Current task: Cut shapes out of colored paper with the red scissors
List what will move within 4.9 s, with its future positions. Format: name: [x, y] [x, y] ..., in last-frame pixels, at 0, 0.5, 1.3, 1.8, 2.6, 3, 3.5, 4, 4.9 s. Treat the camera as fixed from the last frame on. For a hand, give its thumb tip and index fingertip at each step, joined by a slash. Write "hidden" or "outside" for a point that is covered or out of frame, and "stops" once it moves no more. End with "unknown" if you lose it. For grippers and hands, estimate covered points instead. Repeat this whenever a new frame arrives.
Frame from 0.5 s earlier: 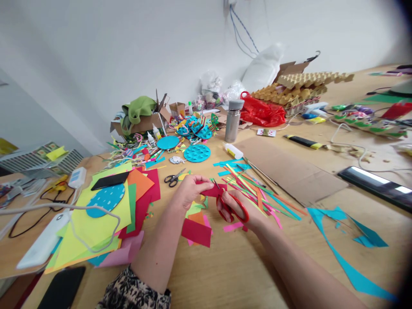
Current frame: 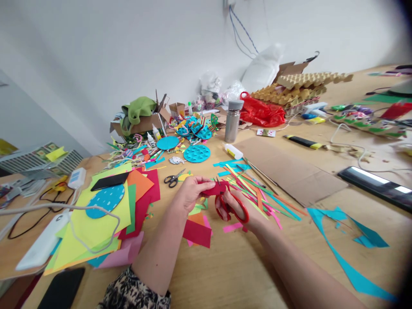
small piece of red paper: [214, 189] [215, 191] [215, 191] [215, 191] [213, 186] [212, 184] [211, 180] stops
right hand: [222, 190]/[219, 209] [221, 191]/[219, 211] [221, 193]/[220, 211] [221, 193]/[220, 211] [220, 191]/[220, 206] [218, 191]/[222, 204] [215, 194]/[222, 204] [219, 191]/[222, 208] [218, 191]/[222, 209]

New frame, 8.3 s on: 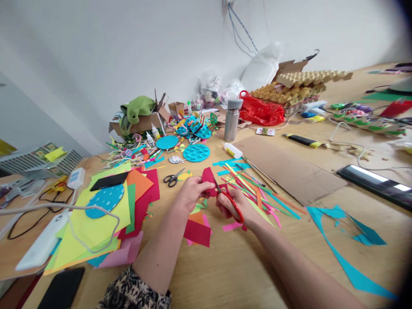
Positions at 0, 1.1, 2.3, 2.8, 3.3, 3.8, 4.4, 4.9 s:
right hand: [214, 196]/[219, 207] [219, 189]/[219, 208] [218, 191]/[219, 209] stops

